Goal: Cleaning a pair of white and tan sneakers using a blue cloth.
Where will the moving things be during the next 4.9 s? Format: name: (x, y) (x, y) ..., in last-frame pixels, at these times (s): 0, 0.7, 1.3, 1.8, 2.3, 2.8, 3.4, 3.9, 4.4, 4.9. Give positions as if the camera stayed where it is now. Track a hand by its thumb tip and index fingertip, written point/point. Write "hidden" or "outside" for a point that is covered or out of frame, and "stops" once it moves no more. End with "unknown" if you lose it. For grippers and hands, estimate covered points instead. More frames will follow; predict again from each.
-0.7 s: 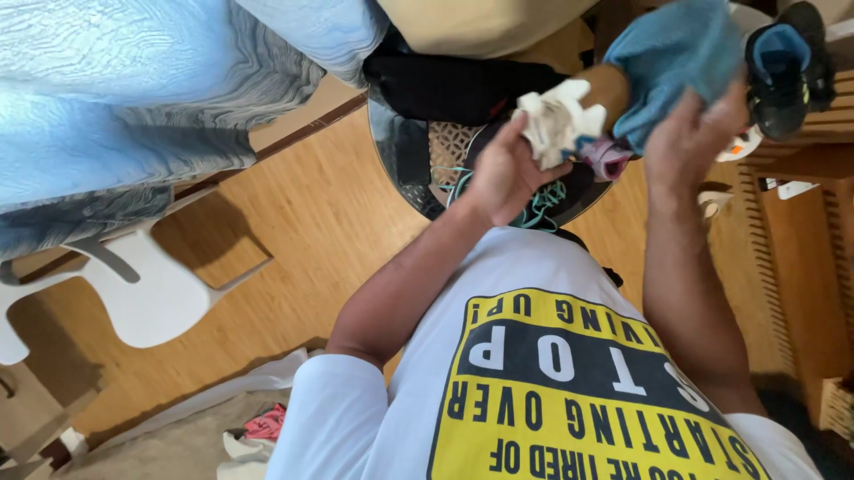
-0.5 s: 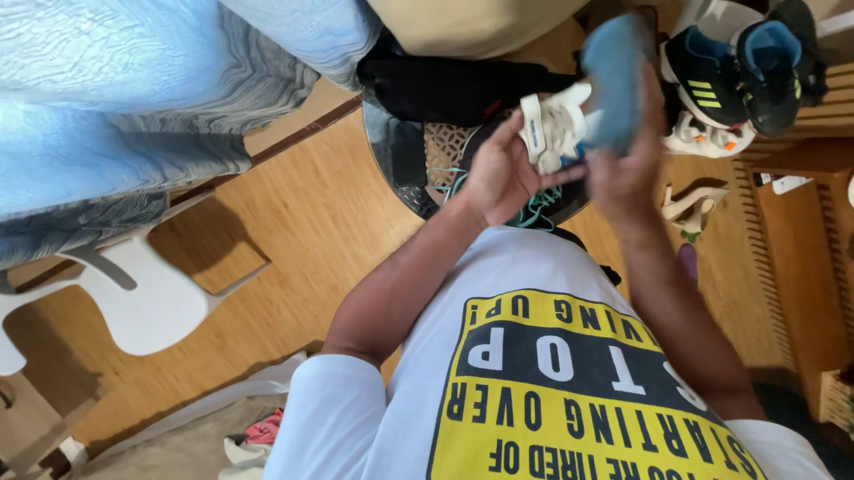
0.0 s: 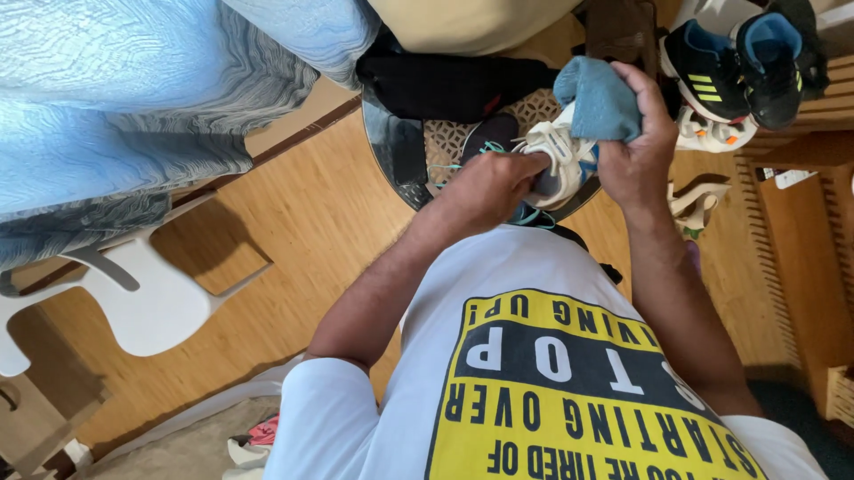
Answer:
blue cloth: (599, 100) (533, 119) (611, 79) (680, 111) (613, 94) (732, 127) (686, 143) (681, 160) (657, 153) (649, 156)
white and tan sneaker: (558, 157) (494, 124) (536, 120) (518, 113) (543, 116) (472, 65) (535, 95) (538, 102) (529, 100) (542, 96)
left hand: (522, 178)/(529, 182) (537, 154)/(546, 148) (526, 133)/(534, 155) (516, 100)/(513, 116) (543, 133)/(536, 155) (482, 96)/(490, 90) (524, 128)/(524, 129) (525, 121)/(533, 111) (529, 117)/(522, 117) (540, 116)/(545, 85)
right hand: (602, 111)/(615, 63) (552, 165)/(539, 118) (614, 150)/(603, 134) (688, 145)/(683, 149) (641, 95)/(629, 84) (772, 141)/(763, 148) (718, 130)/(696, 151) (711, 150)/(700, 158) (683, 148)/(686, 135) (679, 156)/(688, 138)

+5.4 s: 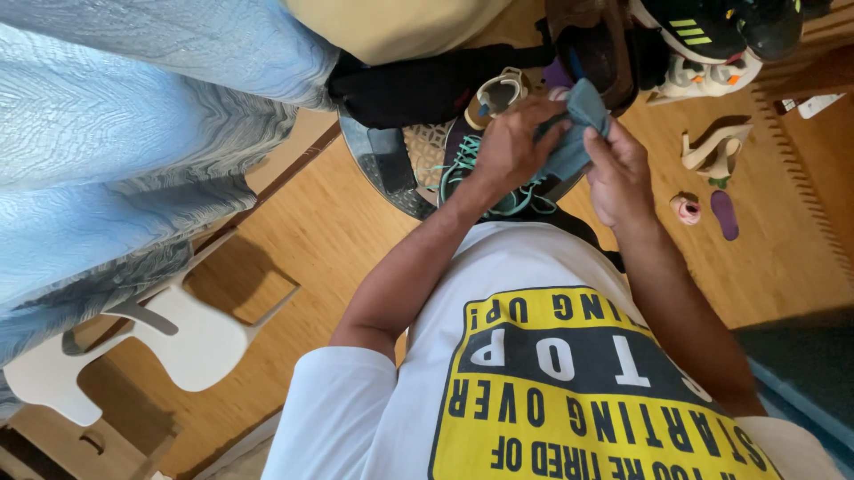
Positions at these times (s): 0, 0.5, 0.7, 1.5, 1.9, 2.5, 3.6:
blue cloth: (576, 127) (592, 119) (620, 122) (637, 119) (651, 112) (721, 99) (718, 46)
left hand: (569, 125)/(571, 105) (587, 134)/(589, 125) (584, 88)/(578, 96) (645, 77)/(635, 108) (680, 155)/(681, 123) (662, 157)/(666, 135) (674, 128)/(667, 104)
right hand: (586, 130)/(579, 111) (623, 120)/(599, 120) (654, 120)/(646, 105) (638, 152)/(646, 149) (686, 112)/(655, 121) (746, 67)/(734, 79) (719, 30)/(736, 33)

